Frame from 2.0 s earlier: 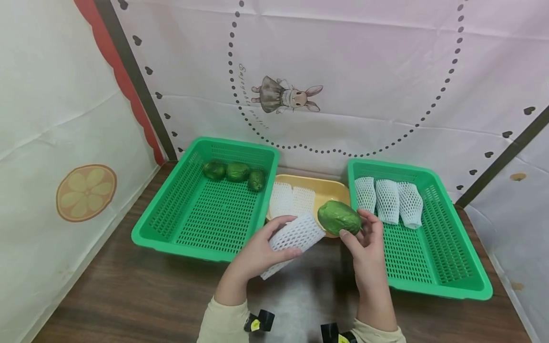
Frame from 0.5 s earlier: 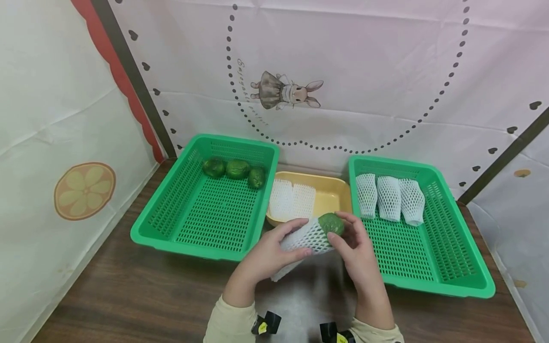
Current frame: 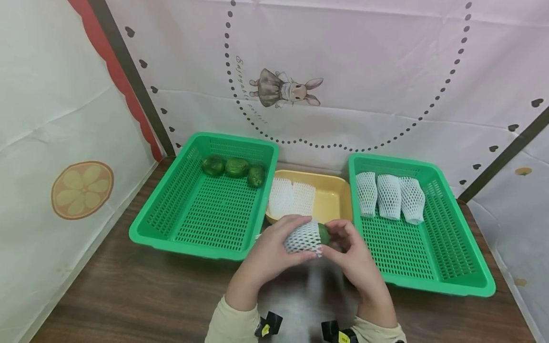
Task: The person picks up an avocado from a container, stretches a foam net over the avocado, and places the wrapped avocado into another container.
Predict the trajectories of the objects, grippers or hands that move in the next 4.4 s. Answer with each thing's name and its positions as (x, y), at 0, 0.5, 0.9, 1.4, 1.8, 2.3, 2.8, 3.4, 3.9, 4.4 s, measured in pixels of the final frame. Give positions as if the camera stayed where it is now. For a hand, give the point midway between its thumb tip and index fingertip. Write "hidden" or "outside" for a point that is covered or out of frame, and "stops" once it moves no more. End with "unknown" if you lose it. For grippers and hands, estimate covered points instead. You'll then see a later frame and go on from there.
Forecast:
large green avocado: (309, 236) (310, 242) (304, 240) (301, 247) (298, 232) (310, 235) (402, 184) (380, 215) (371, 220) (372, 219)
white foam net: (300, 238) (313, 243) (309, 242) (308, 248) (301, 232) (314, 236) (402, 187) (380, 218) (371, 223) (373, 217)
left hand: (304, 235) (305, 242) (286, 240) (293, 243) (289, 230) (300, 231) (260, 217) (251, 222) stops
right hand: (311, 236) (313, 235) (318, 232) (309, 239) (344, 217) (309, 224) (387, 178) (370, 209) (362, 216) (370, 193)

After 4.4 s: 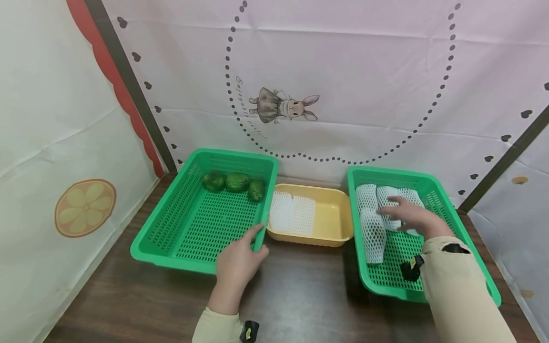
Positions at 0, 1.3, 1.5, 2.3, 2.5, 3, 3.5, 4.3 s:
dark green avocado: (256, 191) (256, 191) (256, 191) (258, 195) (256, 196) (248, 203) (250, 187) (286, 167)
left hand: (252, 234) (255, 231) (248, 197) (248, 194) (249, 199) (239, 203) (242, 189) (279, 171)
right hand: (369, 204) (344, 228) stops

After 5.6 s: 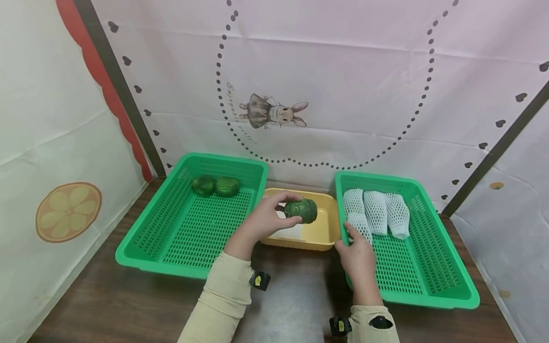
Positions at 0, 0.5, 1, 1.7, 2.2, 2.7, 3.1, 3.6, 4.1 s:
dark green avocado: (300, 211) (304, 229) (304, 246) (302, 254) (303, 244) (300, 252) (298, 258) stops
left hand: (291, 209) (296, 227) (296, 244) (295, 251) (295, 243) (291, 249) stops

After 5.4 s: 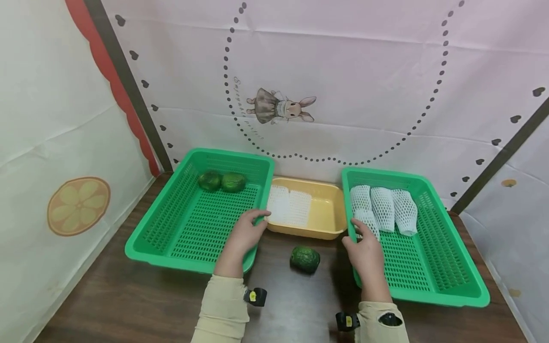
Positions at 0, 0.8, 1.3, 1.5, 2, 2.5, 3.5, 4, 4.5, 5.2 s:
white foam net: (298, 209) (287, 209) (281, 206) (282, 201) (302, 210) (302, 231) (296, 236) (299, 243) (293, 242) (274, 233)
left hand: (257, 216) (257, 217) (257, 217) (257, 217) (258, 216) (277, 218) (270, 223) (286, 231) (266, 224) (262, 223)
right hand: (338, 227) (275, 199) (274, 201) (282, 200) (301, 212) (306, 227) (306, 233) (295, 238) (305, 236) (296, 255)

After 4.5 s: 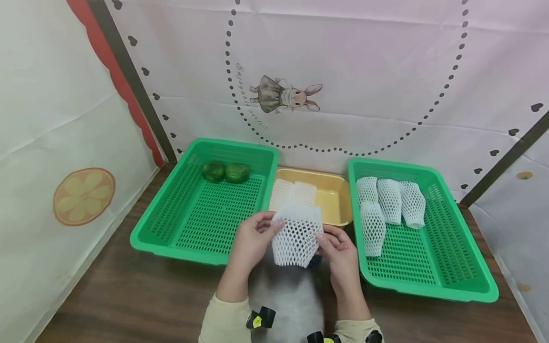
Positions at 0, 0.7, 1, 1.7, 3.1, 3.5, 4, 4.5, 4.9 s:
dark green avocado: hidden (308, 250) (312, 240) (338, 220) (336, 236) (322, 240) (313, 238) (311, 246) (307, 245)
white foam net: (297, 235) (277, 227) (281, 229) (294, 233) (309, 247) (302, 250) (303, 241) (312, 245) (310, 244)
left hand: (270, 217) (266, 216) (270, 221) (284, 228) (299, 247) (302, 246) (302, 235) (311, 243) (296, 241)
right hand: (309, 229) (300, 248) (305, 238) (332, 221) (336, 224) (321, 232) (306, 233) (314, 235) (316, 239)

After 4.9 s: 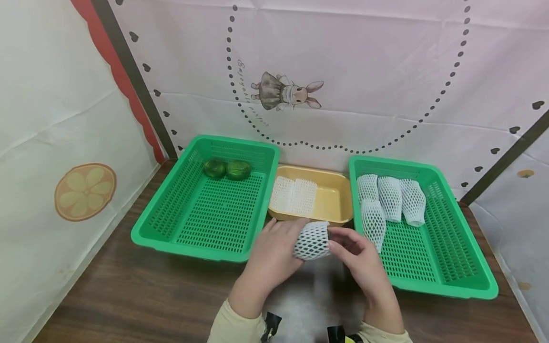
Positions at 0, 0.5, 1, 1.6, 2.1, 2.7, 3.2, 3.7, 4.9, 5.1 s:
dark green avocado: (307, 240) (311, 247) (308, 242) (315, 230) (373, 207) (408, 218) (400, 230) stops
white foam net: (311, 240) (318, 247) (320, 243) (319, 228) (372, 209) (408, 219) (400, 232) stops
left hand: (296, 238) (309, 244) (298, 241) (301, 232) (275, 224) (255, 227) stops
right hand: (316, 235) (310, 241) (319, 237) (321, 223) (355, 208) (393, 211) (388, 226) (388, 224) (345, 222) (343, 223)

